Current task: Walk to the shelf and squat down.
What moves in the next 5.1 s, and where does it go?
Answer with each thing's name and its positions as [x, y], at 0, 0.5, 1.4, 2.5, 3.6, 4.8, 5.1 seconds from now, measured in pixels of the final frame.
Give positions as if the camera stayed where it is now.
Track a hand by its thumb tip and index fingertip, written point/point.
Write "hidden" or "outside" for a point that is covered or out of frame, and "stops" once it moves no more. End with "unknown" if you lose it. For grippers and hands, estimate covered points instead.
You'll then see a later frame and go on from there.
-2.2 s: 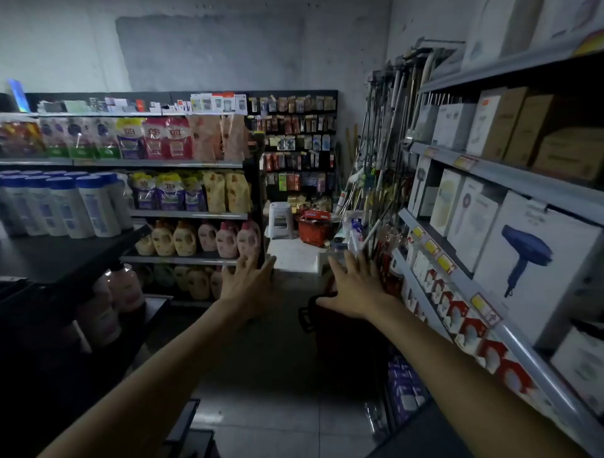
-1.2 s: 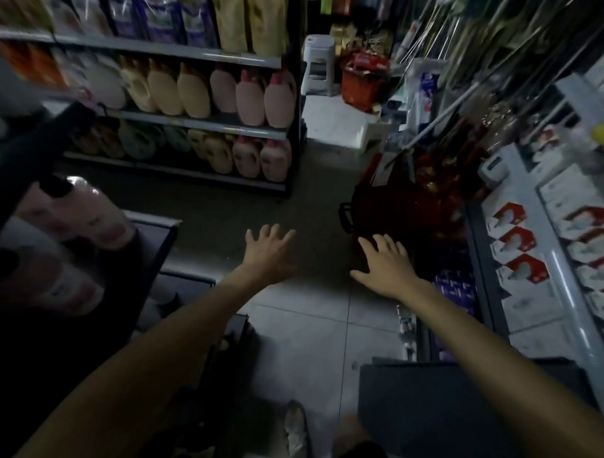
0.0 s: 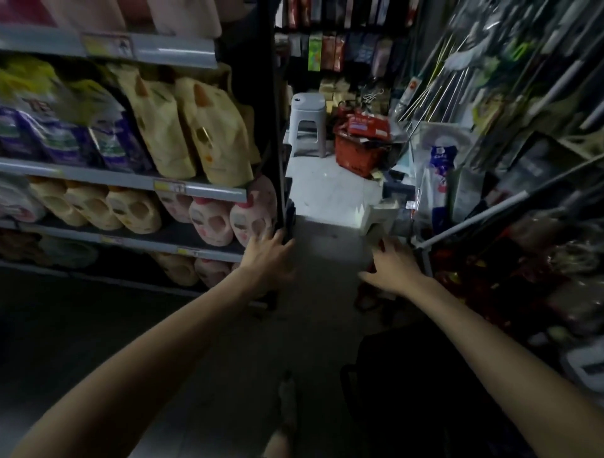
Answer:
left hand: [299, 271]/[295, 236] [323, 183]/[324, 162] [349, 101]/[344, 89] [292, 58]/[282, 55] [191, 38]/[181, 37] [111, 26]/[104, 25] [107, 31]/[102, 29]
right hand: [357, 273]/[367, 238] [353, 198]/[364, 180] [371, 106]/[380, 91] [310, 47]/[307, 39] [207, 35]/[199, 28] [129, 29]/[126, 23] [122, 35]/[121, 32]

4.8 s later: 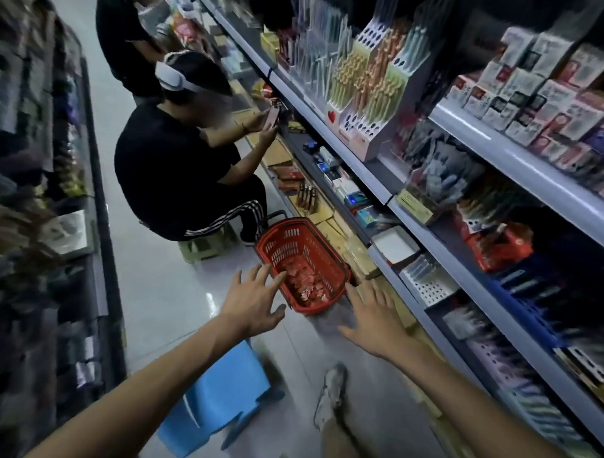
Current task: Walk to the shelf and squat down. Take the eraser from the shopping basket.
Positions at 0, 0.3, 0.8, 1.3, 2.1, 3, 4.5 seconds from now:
left hand: [286, 305]/[283, 270] [294, 257]/[294, 230] [288, 230]/[295, 215] [294, 253]/[302, 240] [287, 258]/[292, 243] [287, 256]/[293, 241] [288, 253]/[292, 243]
right hand: [336, 323]/[351, 278] [325, 273]/[340, 242] [304, 245]/[321, 227] [302, 269]/[318, 257] [299, 271]/[317, 259] [305, 280]/[319, 263] [308, 298]/[300, 281]

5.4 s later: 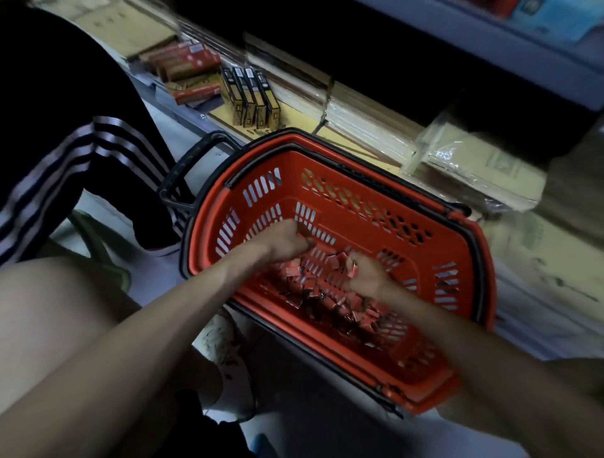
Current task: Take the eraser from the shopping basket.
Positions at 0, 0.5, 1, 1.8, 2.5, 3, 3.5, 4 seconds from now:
bunch of red erasers: [349, 265] [333, 232] [307, 211] [285, 249] [300, 240] [304, 244] [295, 220] [281, 201]
bunch of red erasers: hidden hidden hidden hidden [375, 308] [363, 229] [302, 208] hidden
left hand: [313, 241]/[309, 242] [335, 196]/[355, 217] [313, 190]/[325, 197] [292, 234]/[296, 239] [306, 223]/[319, 235] [312, 229]/[323, 227] [310, 199]/[333, 212] [293, 188]/[325, 181]
right hand: [349, 287]/[350, 275] [330, 250]/[330, 220] [317, 221]/[322, 191] [381, 320]/[352, 287] [375, 315]/[361, 295] [358, 254]/[361, 227] [303, 244]/[304, 215] [285, 212]/[278, 195]

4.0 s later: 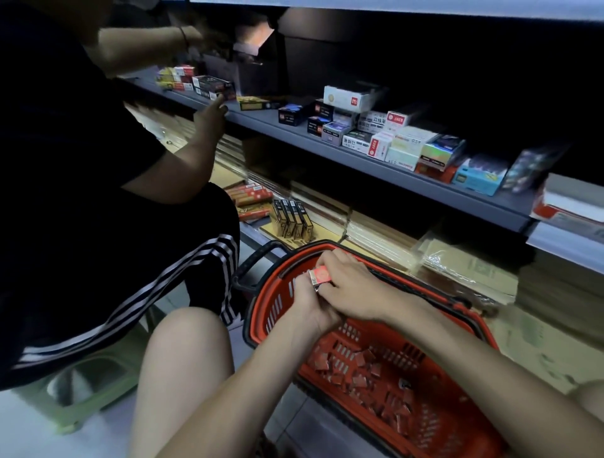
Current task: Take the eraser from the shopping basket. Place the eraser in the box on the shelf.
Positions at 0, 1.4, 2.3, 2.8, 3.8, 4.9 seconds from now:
bunch of red erasers: [319, 278] [371, 260] [525, 197] [531, 198] [567, 183] [543, 196]
small red eraser: hidden [416, 232] [580, 180] [549, 194] hidden [580, 179]
small red eraser: hidden hidden hidden hidden outside [591, 190]
left hand: [326, 271]/[348, 266] [375, 237]/[389, 247] [537, 176]/[546, 190] [544, 177]/[551, 193] [577, 157]/[581, 174] [541, 170]/[576, 186]
right hand: [322, 283]/[318, 273] [399, 238]/[397, 230] [575, 175]/[588, 178] [550, 194]/[556, 196] outside outside

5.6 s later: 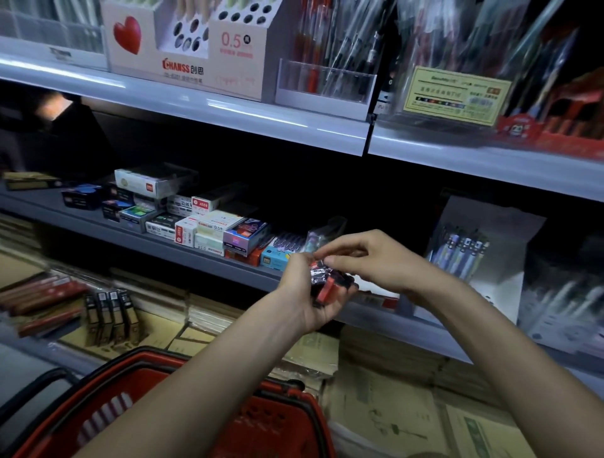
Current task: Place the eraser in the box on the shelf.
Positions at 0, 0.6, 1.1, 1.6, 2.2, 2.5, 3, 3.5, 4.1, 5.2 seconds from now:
bunch of red erasers: [327, 281] [322, 292] [315, 290] [329, 286] [312, 287] [306, 286] [313, 290] [308, 291] [316, 278] [356, 274]
small red eraser: hidden [354, 241] [348, 263] hidden hidden hidden hidden hidden hidden hidden
small red eraser: hidden hidden hidden [344, 279] [364, 269] [351, 267] hidden hidden hidden hidden
small red eraser: hidden hidden hidden hidden hidden hidden [330, 282] [344, 262] hidden hidden
left hand: [325, 256]/[349, 275] [311, 256]/[344, 283] [308, 272]/[332, 288] [326, 265]/[348, 282] [304, 266]/[330, 279] [296, 268]/[318, 276] [304, 278]/[328, 273] [311, 279]/[321, 282] [319, 267]/[331, 262] [352, 261]/[347, 255]
right hand: [328, 262]/[319, 257] [363, 229]/[356, 230] [354, 250]/[348, 250] [351, 270]/[343, 266] [371, 262]/[364, 254] [349, 248]/[343, 243] [305, 300]/[299, 278] [350, 255]/[347, 255] [325, 278]/[316, 263] [389, 266]/[377, 257]

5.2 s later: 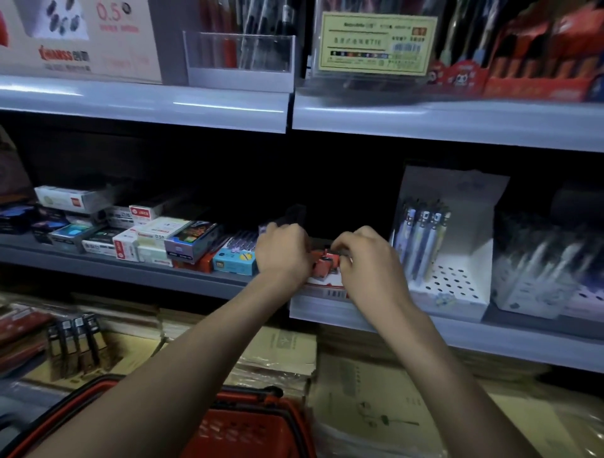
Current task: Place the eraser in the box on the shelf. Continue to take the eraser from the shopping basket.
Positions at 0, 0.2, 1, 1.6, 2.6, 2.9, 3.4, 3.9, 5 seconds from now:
left hand: [312, 251]/[307, 246] [312, 248]/[309, 238] outside/[135, 386] outside outside outside outside outside outside
right hand: [348, 252]/[335, 245] [341, 260]/[336, 247] [188, 454]/[198, 368] outside outside outside outside outside outside

